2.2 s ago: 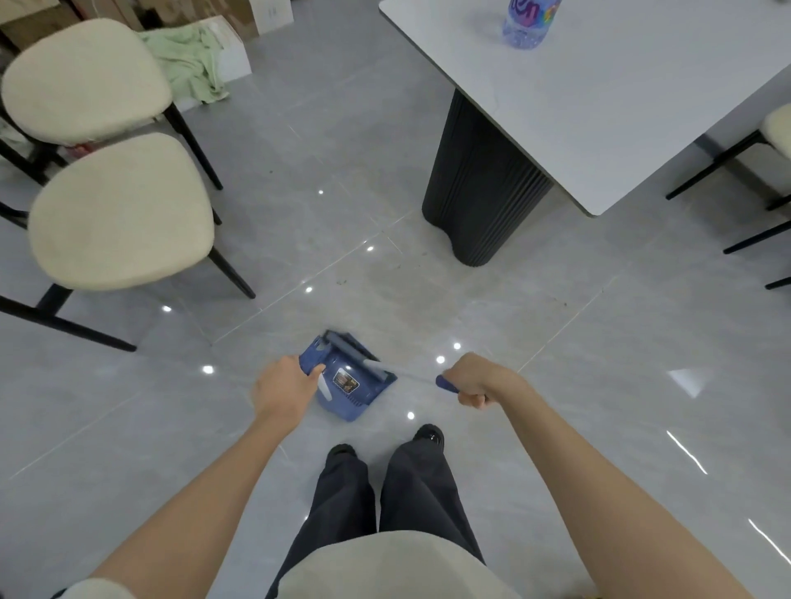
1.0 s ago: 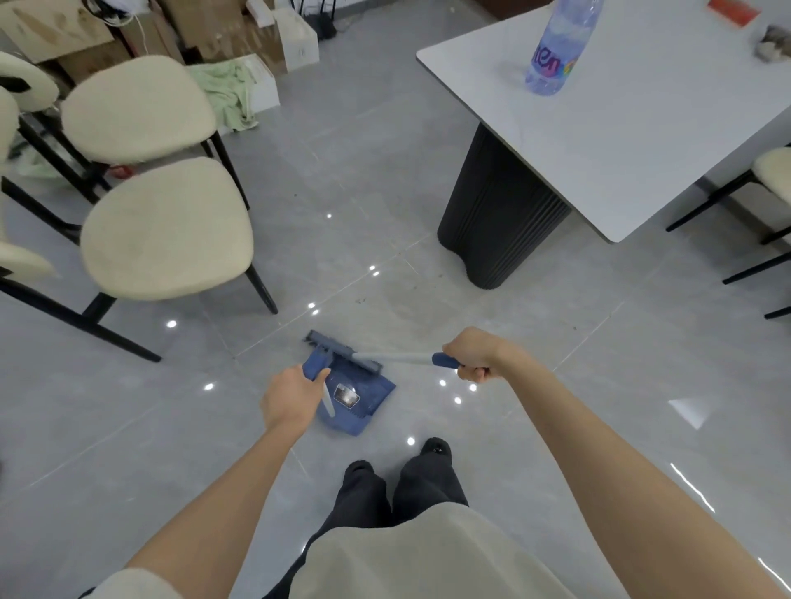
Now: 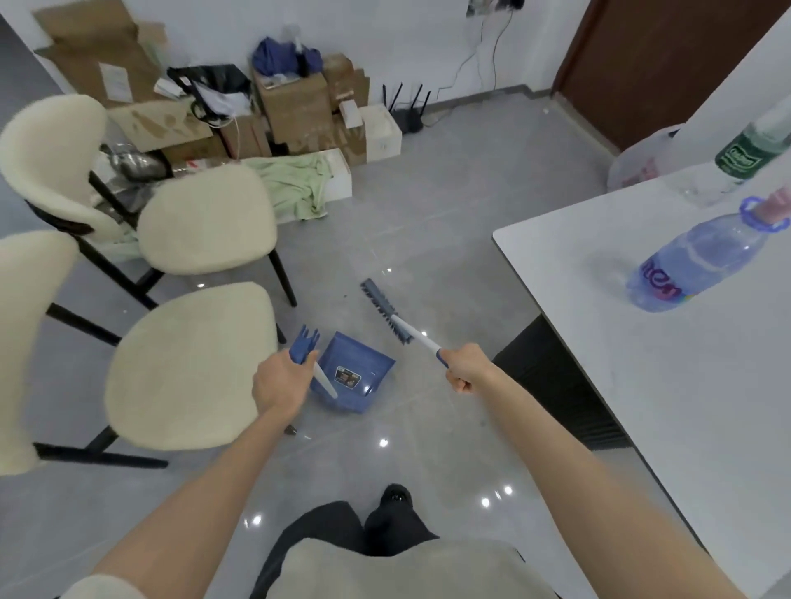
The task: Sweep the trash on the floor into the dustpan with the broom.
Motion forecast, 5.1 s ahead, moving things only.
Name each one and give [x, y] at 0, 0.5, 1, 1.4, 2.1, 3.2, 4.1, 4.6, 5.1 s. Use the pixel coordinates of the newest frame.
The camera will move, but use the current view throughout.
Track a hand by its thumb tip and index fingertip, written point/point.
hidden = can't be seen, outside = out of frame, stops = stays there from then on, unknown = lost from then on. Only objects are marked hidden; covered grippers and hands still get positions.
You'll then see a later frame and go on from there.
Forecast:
blue dustpan with long handle: [352, 373] [334, 264] [327, 226] [330, 221] [330, 230] [408, 152] [539, 102] [608, 105] [635, 109]
blue broom with white handle: [412, 331] [384, 220] [370, 196] [369, 195] [375, 203] [456, 143] [591, 131] [657, 144] [664, 161]
left hand: [313, 349]/[301, 367] [308, 243]/[299, 259] [308, 212]/[301, 227] [312, 214]/[306, 228] [313, 219]/[303, 235] [397, 138]/[389, 149] [534, 85]/[522, 92] [597, 93]/[585, 94] [621, 97]/[607, 98]
right hand: [449, 359]/[451, 370] [411, 239]/[411, 251] [393, 214]/[392, 224] [399, 209]/[399, 210] [400, 220]/[402, 230] [468, 165]/[462, 172] [584, 143]/[576, 156] [644, 152]/[637, 164] [647, 171]/[642, 180]

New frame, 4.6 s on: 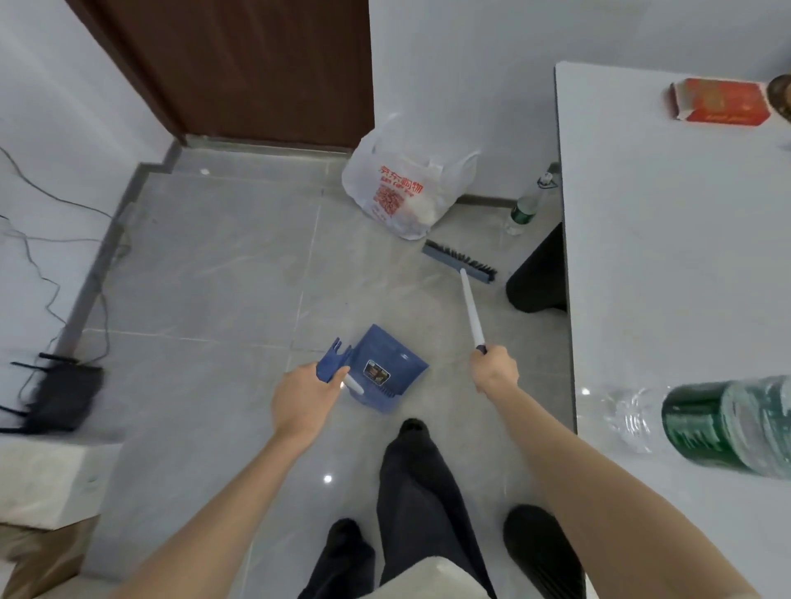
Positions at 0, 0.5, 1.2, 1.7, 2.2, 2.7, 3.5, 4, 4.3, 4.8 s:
blue dustpan with long handle: [381, 369] [399, 296] [304, 451] [227, 480] [238, 410] [226, 506] outside outside outside outside
blue broom with white handle: [471, 308] [472, 275] [383, 435] [331, 368] [328, 308] [337, 426] outside outside outside outside
left hand: [342, 365]/[329, 390] [363, 301]/[349, 323] [260, 433]/[251, 446] [188, 463]/[180, 487] [203, 403]/[196, 419] [189, 500]/[179, 499] outside outside outside outside
right hand: [481, 352]/[479, 355] [481, 323]/[480, 325] [426, 476]/[418, 483] [366, 402]/[366, 414] [365, 339]/[361, 345] [387, 457]/[389, 465] outside outside outside outside

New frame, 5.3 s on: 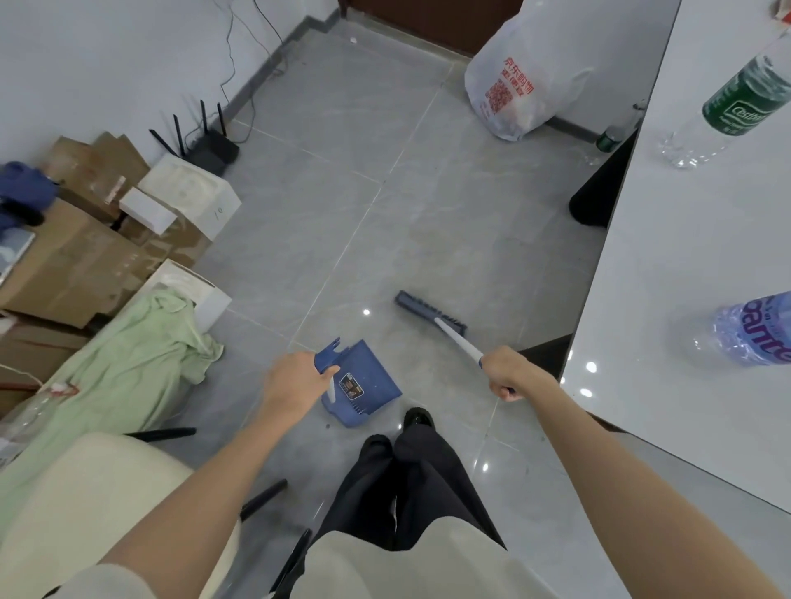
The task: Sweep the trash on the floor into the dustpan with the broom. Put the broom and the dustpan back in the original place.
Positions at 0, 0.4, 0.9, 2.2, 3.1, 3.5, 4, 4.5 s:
blue dustpan with long handle: [357, 384] [347, 397] [333, 432] [381, 451] outside outside outside outside
blue broom with white handle: [457, 338] [414, 398] [444, 383] [434, 430] outside outside outside outside
left hand: [331, 364]/[317, 372] [325, 376]/[315, 377] [303, 415]/[287, 431] [371, 423]/[344, 440] [617, 566]/[598, 568] outside outside outside
right hand: [500, 395]/[488, 390] [470, 416]/[464, 423] [492, 414]/[491, 419] [460, 424]/[439, 406] outside/[727, 595] outside outside outside

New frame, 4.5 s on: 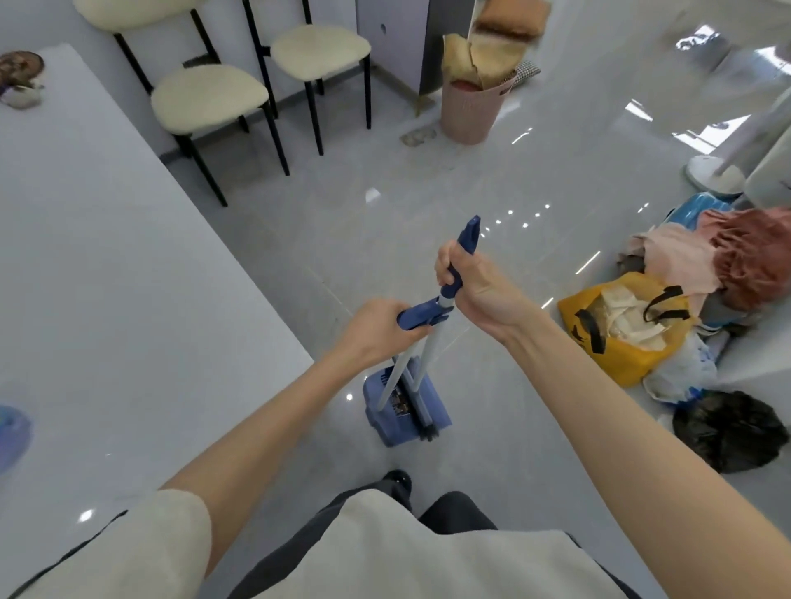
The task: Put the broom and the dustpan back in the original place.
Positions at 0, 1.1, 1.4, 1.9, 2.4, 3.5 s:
blue dustpan with long handle: [400, 405] [542, 265] [615, 299] outside outside outside
blue broom with white handle: [429, 350] [569, 261] [641, 307] outside outside outside
left hand: [428, 323]/[406, 334] [555, 243]/[559, 241] [654, 283]/[648, 280] outside outside outside
right hand: [441, 249]/[449, 272] [587, 246]/[585, 242] [666, 295]/[668, 291] outside outside outside

